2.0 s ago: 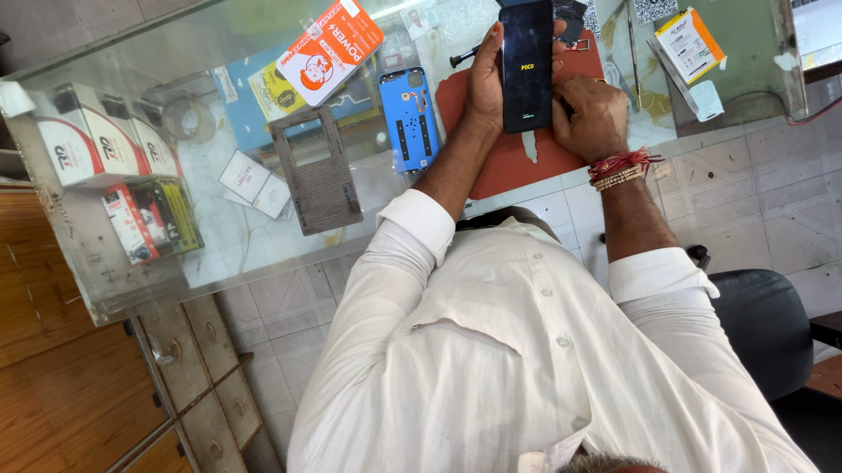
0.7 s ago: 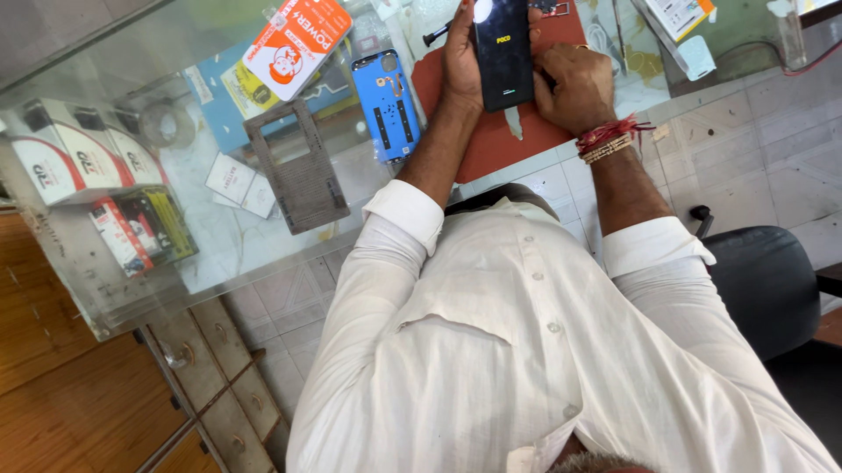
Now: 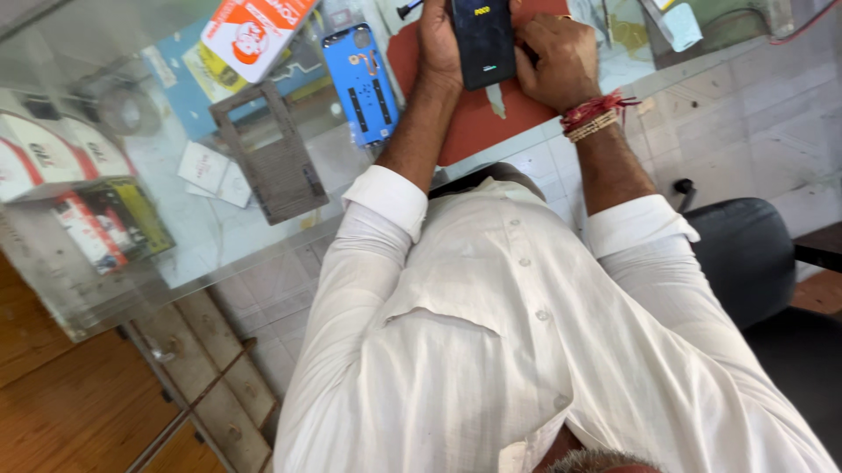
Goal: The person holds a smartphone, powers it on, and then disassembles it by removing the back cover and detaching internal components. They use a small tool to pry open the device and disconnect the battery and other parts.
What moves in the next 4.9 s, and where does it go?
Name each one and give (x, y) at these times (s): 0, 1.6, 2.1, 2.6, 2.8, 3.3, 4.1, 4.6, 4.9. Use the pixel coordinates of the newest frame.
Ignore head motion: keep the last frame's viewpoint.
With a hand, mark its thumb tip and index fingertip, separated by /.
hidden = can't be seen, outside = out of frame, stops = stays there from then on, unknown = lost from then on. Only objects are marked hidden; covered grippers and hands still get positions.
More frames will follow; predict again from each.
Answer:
right hand: (516, 48)/(524, 45) (521, 48)/(517, 40) (527, 45)/(524, 47) (528, 49)/(519, 40) (533, 42)/(525, 36) (539, 47)/(531, 40) (533, 61)/(527, 54) (544, 63)/(539, 54) (544, 60)/(539, 56)

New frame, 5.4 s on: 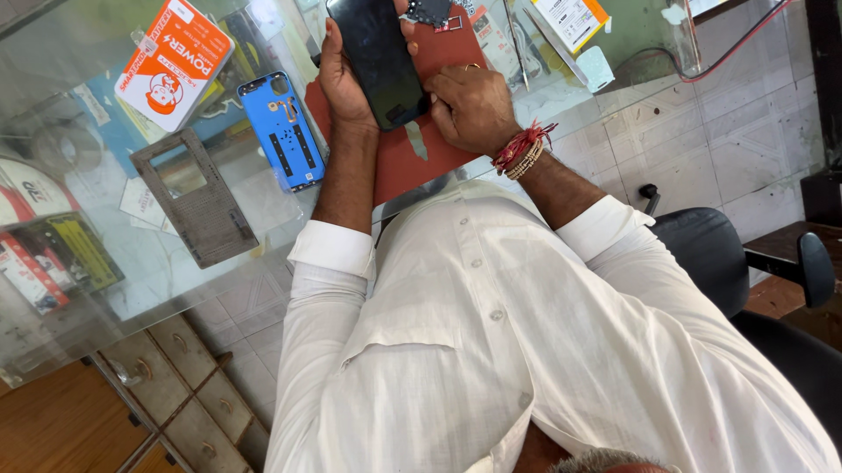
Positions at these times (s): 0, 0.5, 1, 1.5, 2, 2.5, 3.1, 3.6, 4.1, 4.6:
black POCO smartphone: (379, 59) (377, 58) (376, 51) (382, 53) (373, 51) (367, 51) (357, 46) (361, 45) (384, 47) (375, 55)
left hand: (325, 22)/outside (323, 18)/(378, 6) (323, 10)/outside (326, 11)/outside (319, 10)/outside (317, 11)/outside (309, 7)/(358, 2) (314, 1)/outside (329, 19)/(368, 10) (338, 14)/(372, 3)
right hand: (435, 94)/(432, 89) (448, 103)/(430, 101) (618, 340)/(612, 365) (596, 389)/(642, 432) (438, 196)/(427, 175) (415, 134)/(436, 133) (412, 102)/(422, 105) (409, 111)/(423, 113) (407, 116)/(420, 122) (417, 123)/(435, 123)

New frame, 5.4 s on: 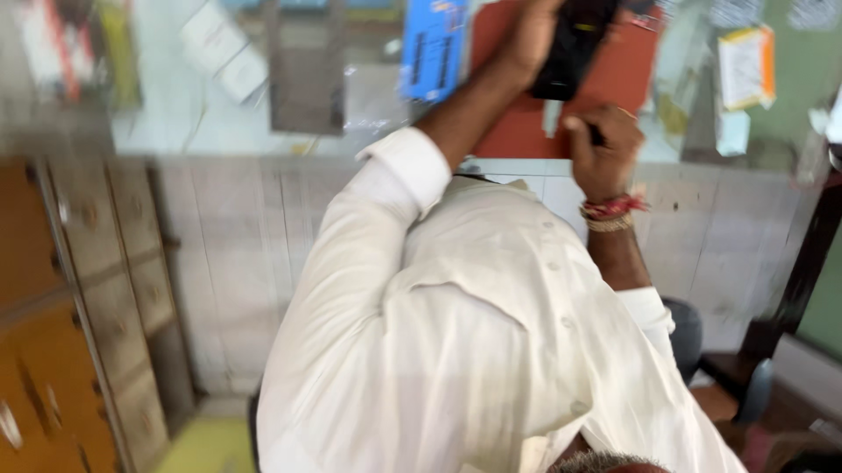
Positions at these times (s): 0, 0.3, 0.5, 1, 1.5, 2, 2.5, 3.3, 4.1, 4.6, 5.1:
black POCO smartphone: (578, 37) (599, 25) (613, 22) (620, 13) outside outside outside stops
left hand: outside/(610, 3) outside outside outside outside outside outside outside stops
right hand: (568, 117)/(578, 127) (589, 109)/(596, 116) (595, 108)/(608, 116) (597, 106)/(608, 117) (619, 103)/(626, 108) (617, 104)/(623, 111) (608, 108)/(616, 118) stops

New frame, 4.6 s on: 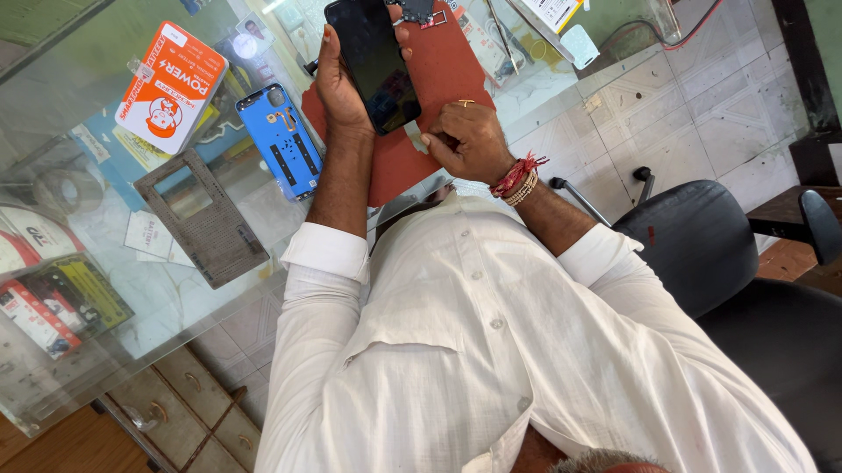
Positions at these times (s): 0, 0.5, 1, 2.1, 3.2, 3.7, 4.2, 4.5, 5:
left hand: (323, 31)/(374, 5) (322, 30)/(374, 5) (320, 29)/(374, 6) (326, 36)/(363, 22) (327, 30)/(373, 2) (336, 33)/(380, 25) stops

